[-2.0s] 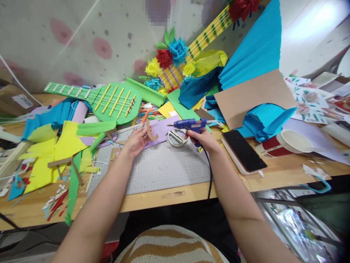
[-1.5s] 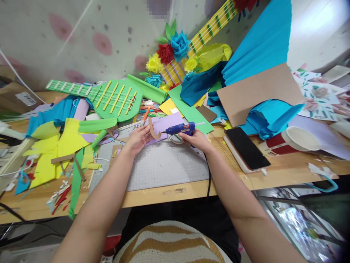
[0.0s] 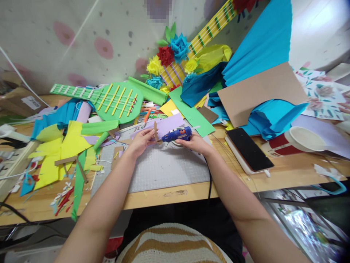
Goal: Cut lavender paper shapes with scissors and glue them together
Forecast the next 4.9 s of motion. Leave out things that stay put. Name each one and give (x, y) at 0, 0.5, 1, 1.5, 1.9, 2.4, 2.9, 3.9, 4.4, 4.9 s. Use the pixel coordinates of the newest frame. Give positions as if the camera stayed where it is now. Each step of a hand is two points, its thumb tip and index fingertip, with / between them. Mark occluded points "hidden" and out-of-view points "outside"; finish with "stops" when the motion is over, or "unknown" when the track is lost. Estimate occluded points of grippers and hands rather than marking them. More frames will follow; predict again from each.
blue hot glue gun: (177, 134) (178, 133) (180, 129) (184, 126) (184, 126) (183, 128) (179, 134) (178, 136) (181, 135) (184, 133)
left hand: (156, 131)/(158, 130) (158, 133)/(160, 132) (159, 135)/(161, 136) (160, 136)/(162, 137) (160, 137)/(163, 137) (160, 136)/(163, 136) (159, 136)/(163, 135) (158, 134)/(160, 133) stops
right hand: (175, 141)/(175, 139) (176, 139)/(176, 138) (177, 135)/(178, 135) (180, 131)/(182, 135) (181, 131)/(184, 136) (180, 133)/(182, 134) (178, 140)/(178, 139) (178, 143)/(181, 144) (179, 140)/(185, 143) (181, 139)/(184, 140)

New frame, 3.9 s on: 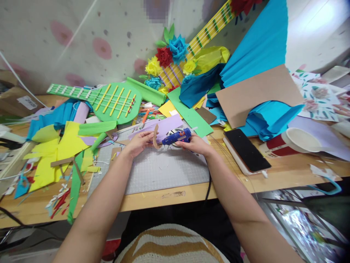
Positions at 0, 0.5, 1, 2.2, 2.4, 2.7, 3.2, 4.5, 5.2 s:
blue hot glue gun: (177, 137) (179, 135) (182, 134) (177, 135) (180, 135) (178, 135) (180, 134) (199, 125) (199, 125)
small curved brown cardboard cutout: (155, 139) (154, 138) (153, 138) (154, 136) (153, 136) (153, 136) (153, 137) (121, 123) (121, 123)
lavender paper sheet: (165, 126) (165, 126) (165, 126) (165, 126) (165, 126) (165, 126) (165, 126) (145, 137) (153, 107)
left hand: (156, 135)/(158, 134) (155, 134)/(157, 133) (153, 133)/(156, 132) (154, 133)/(157, 131) (153, 132)/(156, 131) (154, 132)/(156, 131) (153, 133)/(156, 131) (114, 120)/(117, 118) (115, 120)/(117, 117)
right hand: (176, 144)/(179, 145) (178, 141)/(183, 144) (179, 140)/(182, 141) (175, 142)/(181, 145) (177, 140)/(185, 145) (177, 141)/(182, 144) (178, 139)/(182, 141) (158, 143)/(147, 129) (168, 117)/(166, 110)

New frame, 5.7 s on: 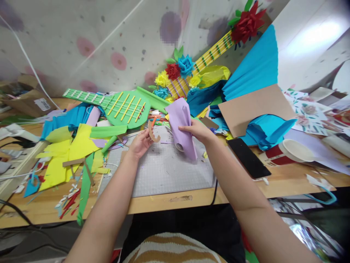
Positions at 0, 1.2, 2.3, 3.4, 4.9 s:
small curved brown cardboard cutout: (152, 136) (145, 134) (164, 141) hidden hidden
lavender paper sheet: (181, 127) (178, 137) (172, 134) (168, 138) (164, 122)
left hand: (149, 130)/(152, 128) (142, 128)/(146, 126) (165, 141)/(167, 142) (164, 138)/(165, 142) (168, 143)/(161, 145)
right hand: (178, 128)/(178, 123) (180, 123)/(180, 121) (169, 118)/(170, 118) (166, 119)/(167, 121) (164, 127)/(171, 123)

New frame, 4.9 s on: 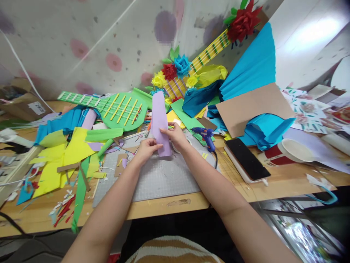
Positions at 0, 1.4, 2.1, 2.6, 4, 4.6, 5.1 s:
lavender paper sheet: (160, 124) hidden (152, 130) (141, 123) (138, 129) (151, 121) (133, 136)
right hand: (160, 130)/(168, 125) (164, 123)/(166, 125) (159, 142)/(169, 126) (163, 139)/(170, 128) (166, 147)/(159, 135) (167, 135)/(169, 134) (162, 142)/(166, 142)

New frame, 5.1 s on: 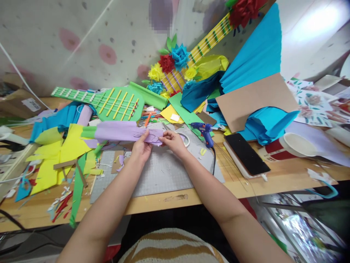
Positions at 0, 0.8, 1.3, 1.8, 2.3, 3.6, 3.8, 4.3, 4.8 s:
lavender paper sheet: (129, 132) (149, 142) (142, 136) (144, 137) (147, 138) (150, 143) (151, 143) stops
white-handled scissors: (183, 139) (183, 139) (174, 137) (175, 128) (168, 143) (174, 140) stops
left hand: (149, 131)/(147, 129) (152, 133)/(150, 130) (144, 129)/(140, 127) (144, 128)/(140, 129) (148, 128)/(143, 127) (152, 132)/(149, 131) stops
right hand: (158, 137)/(163, 138) (163, 136)/(163, 133) (178, 139)/(178, 135) (176, 138)/(177, 131) (162, 152)/(169, 143) (171, 145)/(176, 146) stops

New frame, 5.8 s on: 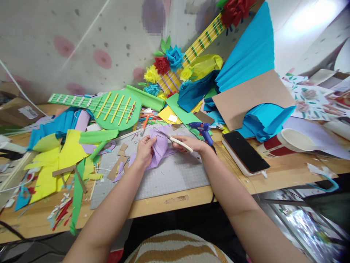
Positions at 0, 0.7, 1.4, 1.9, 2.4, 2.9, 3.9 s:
lavender paper sheet: (157, 146) (157, 146) (155, 148) (157, 148) (155, 149) (150, 151) (148, 151)
white-handled scissors: (176, 140) (177, 141) (179, 141) (180, 141) (183, 142) (182, 144) (181, 145)
left hand: (159, 137)/(155, 137) (160, 138)/(155, 137) (161, 139)/(157, 137) (162, 138)/(159, 136) (162, 139)/(158, 139) (159, 142)/(156, 138) (160, 145)/(160, 132)
right hand: (172, 145)/(175, 145) (174, 146)/(176, 146) (176, 146)/(178, 145) (177, 146)/(179, 145) (180, 149)/(183, 146) (179, 153)/(182, 148) (177, 153)/(181, 149)

